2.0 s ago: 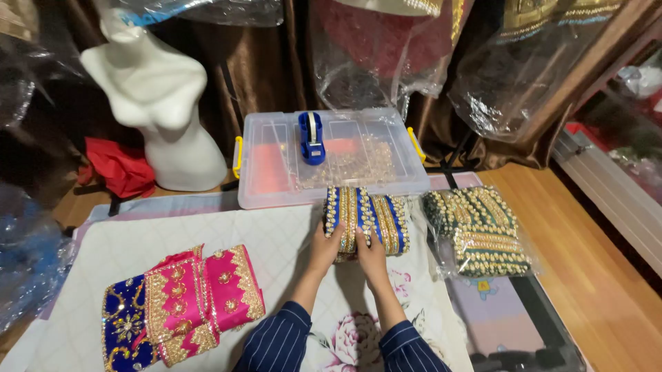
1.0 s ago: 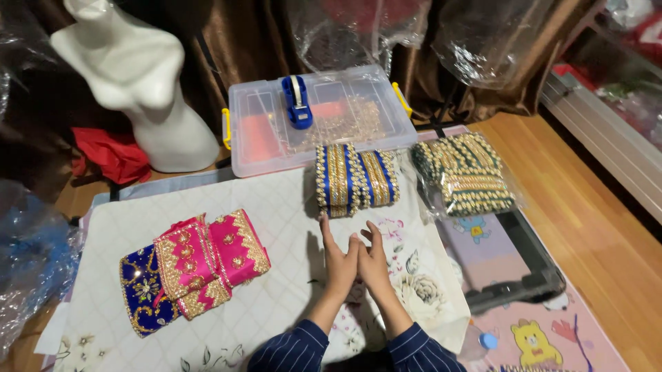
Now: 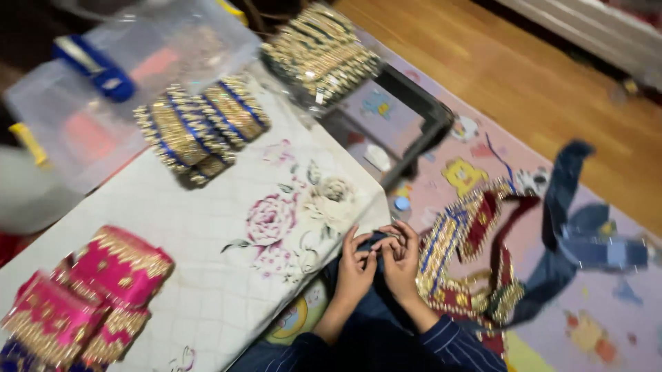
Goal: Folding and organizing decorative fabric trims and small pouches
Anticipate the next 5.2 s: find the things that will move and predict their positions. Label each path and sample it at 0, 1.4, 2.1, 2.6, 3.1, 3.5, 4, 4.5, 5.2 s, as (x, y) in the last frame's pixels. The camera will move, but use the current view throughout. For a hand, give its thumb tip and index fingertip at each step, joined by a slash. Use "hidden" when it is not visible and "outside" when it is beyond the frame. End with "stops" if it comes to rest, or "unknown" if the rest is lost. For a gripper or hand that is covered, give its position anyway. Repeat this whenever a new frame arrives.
blue trim with gold beading and ties: (443, 243) (467, 225) (464, 226) (466, 226) (466, 226) (472, 221) (464, 224) (482, 215) (484, 225)
left hand: (372, 256)/(353, 226) (439, 273)/(440, 262) (439, 266)/(435, 256) (438, 279)/(436, 271) (436, 276)/(433, 268) (440, 273)/(436, 262) (440, 272)/(437, 263) (449, 242)/(436, 232) (473, 226)/(471, 220)
right hand: (384, 245)/(399, 220) (435, 274)/(439, 277) (432, 283)/(436, 282) (429, 275)/(433, 278) (428, 273)/(427, 279) (435, 257)/(433, 262) (433, 262)/(433, 267) (456, 257)/(459, 253) (458, 289)/(457, 281)

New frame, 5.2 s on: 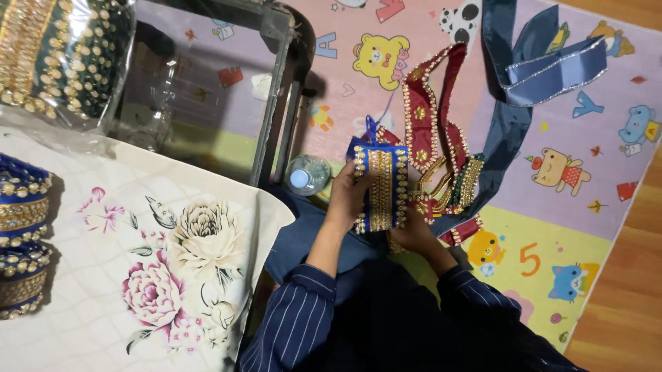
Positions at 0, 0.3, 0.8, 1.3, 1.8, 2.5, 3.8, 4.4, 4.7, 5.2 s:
blue trim with gold beading and ties: (381, 186) (380, 185) (349, 257) (173, 342) (86, 368) (114, 275) (87, 266) (93, 274) (82, 277) (78, 278)
left hand: (378, 172)/(375, 162) (385, 190)/(380, 176) (347, 291)/(332, 256) (182, 351)/(179, 333) outside (137, 307)/(148, 292) (115, 298)/(104, 285) (130, 302)/(127, 289) (99, 330)/(124, 304) (87, 317)/(79, 303)
right hand: (396, 228)/(392, 220) (409, 198)/(410, 184) (365, 251)/(372, 245) (186, 328)/(173, 275) (96, 342)/(89, 323) (98, 270)/(106, 234) (127, 281)/(123, 248) (145, 291)/(112, 307) (163, 286)/(135, 298) (175, 276)/(151, 289)

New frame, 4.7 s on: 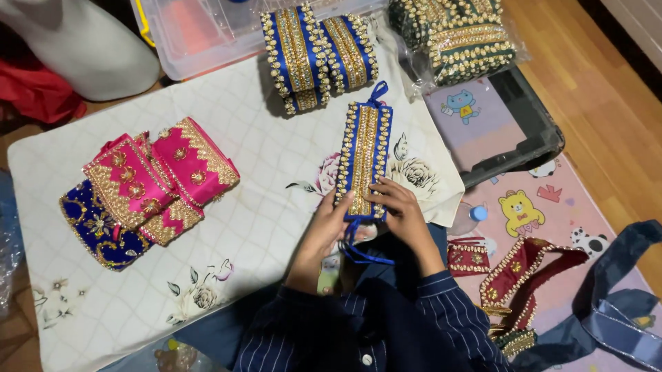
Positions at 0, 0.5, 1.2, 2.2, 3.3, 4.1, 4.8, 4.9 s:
left hand: (351, 193)/(340, 191) (364, 182)/(367, 173) (372, 167)/(375, 167) (363, 164)/(365, 148) (351, 191)/(365, 182) (374, 206)/(364, 192) (355, 174)/(341, 164) (354, 175)/(340, 165)
right hand: (376, 208)/(365, 198) (378, 209)/(367, 202) (380, 218)/(364, 193) (377, 219)/(365, 200) (381, 203)/(376, 190) (392, 183)/(391, 191) (372, 153)/(382, 160) (371, 151)/(387, 151)

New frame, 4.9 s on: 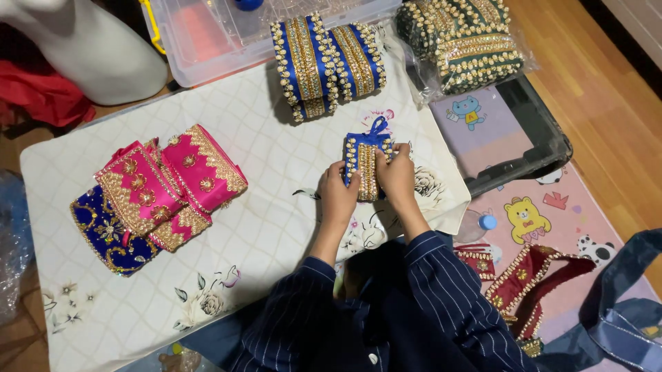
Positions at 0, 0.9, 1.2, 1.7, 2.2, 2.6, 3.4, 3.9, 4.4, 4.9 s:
blue trim with gold beading and ties: (366, 167) (377, 171) (374, 169) (367, 180) (361, 184) (361, 185) (371, 178) (371, 188) stops
left hand: (359, 174)/(345, 164) (365, 180)/(365, 156) (355, 189)/(360, 164) (355, 193)/(351, 158) (357, 203)/(343, 176) (359, 205)/(338, 175) (363, 201)/(336, 161) (351, 205)/(361, 172) (359, 194)/(367, 175) (352, 193)/(359, 177)
right hand: (376, 151)/(392, 151) (395, 156)/(399, 145) (377, 184)/(395, 150) (367, 195)/(373, 173) (372, 195)/(376, 170) (376, 193)/(376, 175) (381, 187)/(388, 176) (386, 202)/(377, 183) (384, 202)/(376, 175) (375, 202)/(369, 175)

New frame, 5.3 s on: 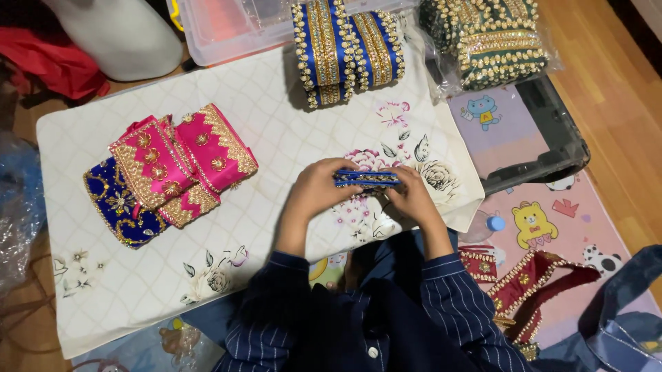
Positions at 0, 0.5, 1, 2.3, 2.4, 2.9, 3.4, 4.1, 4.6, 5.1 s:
blue trim with gold beading and ties: (366, 180) (362, 184) (372, 166) (374, 169) (371, 172) (362, 177) (362, 182) (368, 177) (365, 197) (374, 178)
left hand: (354, 195)/(356, 170) (350, 196)/(345, 173) (359, 185)/(336, 153) (349, 174)/(352, 168) (345, 172)/(348, 166) (355, 188)/(352, 182) (328, 149)/(357, 156) (340, 160)/(351, 177) (353, 203)/(357, 189) (372, 189)/(358, 189)
right hand: (388, 192)/(385, 172) (391, 192)/(386, 174) (388, 184)/(396, 178) (373, 180)/(388, 172) (374, 185)/(387, 181) (369, 191)/(383, 185) (367, 202)/(378, 183) (383, 203)/(388, 175) (397, 205)/(378, 189) (383, 191)/(389, 176)

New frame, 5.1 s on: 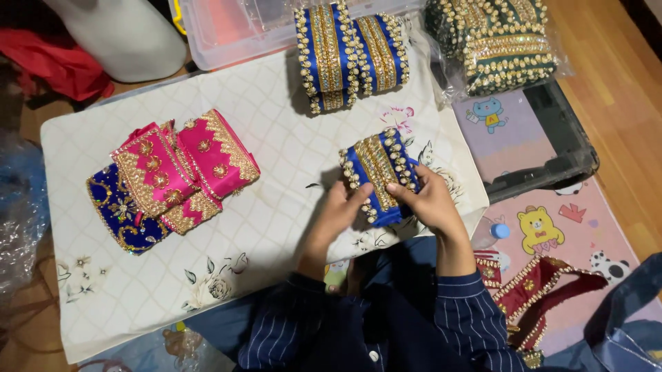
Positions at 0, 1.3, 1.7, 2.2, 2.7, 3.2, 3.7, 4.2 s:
blue trim with gold beading and ties: (380, 176) (388, 154) (406, 90) (402, 51) (387, 52) stops
left hand: (378, 186)/(365, 187) (380, 168)/(363, 168) (387, 144)/(365, 129) (402, 125)/(380, 96) (392, 130)/(378, 106) (398, 178)/(396, 159) (410, 223)/(408, 197) (451, 287)/(460, 269)
right hand: (389, 188)/(396, 174) (396, 158)/(401, 162) (413, 88)/(423, 78) (406, 42)/(420, 25) (414, 53)/(440, 26) (406, 175)/(415, 153) (411, 221)/(413, 204) (461, 286)/(466, 275)

